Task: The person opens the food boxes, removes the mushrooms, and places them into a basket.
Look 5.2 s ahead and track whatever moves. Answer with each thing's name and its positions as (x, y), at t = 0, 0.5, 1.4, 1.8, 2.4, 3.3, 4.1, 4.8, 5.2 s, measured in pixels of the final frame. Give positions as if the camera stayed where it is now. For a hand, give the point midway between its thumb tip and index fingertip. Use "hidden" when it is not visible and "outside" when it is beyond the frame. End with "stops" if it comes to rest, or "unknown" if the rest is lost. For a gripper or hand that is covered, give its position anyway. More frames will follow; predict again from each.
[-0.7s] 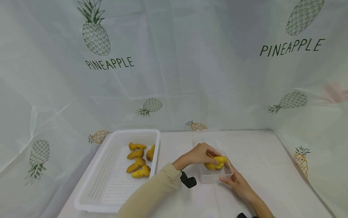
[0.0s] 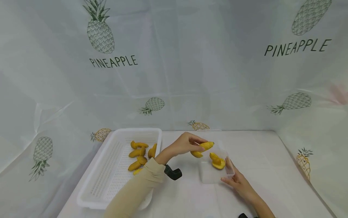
yellow mushroom with pale stem: (202, 148) (175, 140) (135, 148) (129, 153) (126, 159) stops
left hand: (207, 148) (178, 138) (136, 147) (129, 152) (127, 159) (128, 159) (137, 145) (173, 139) (195, 145)

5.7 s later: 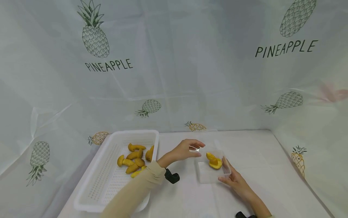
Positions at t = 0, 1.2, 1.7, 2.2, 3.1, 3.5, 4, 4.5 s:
yellow mushroom with wide cap: (214, 160) (213, 161) (211, 168) (212, 167) (213, 167) (215, 164) (217, 161) (212, 154)
left hand: (205, 153) (212, 160) (214, 164) (217, 168) (217, 169) (219, 167) (220, 163) (216, 155)

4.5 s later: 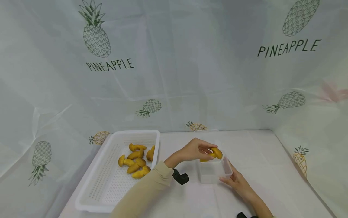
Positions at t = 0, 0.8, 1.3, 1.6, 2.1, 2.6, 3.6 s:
yellow mushroom with wide cap: (213, 154) (180, 142) (160, 143) (149, 149) (141, 164) (139, 179) (138, 185)
left hand: (217, 155) (182, 141) (161, 142) (150, 148) (141, 165) (140, 181) (138, 186)

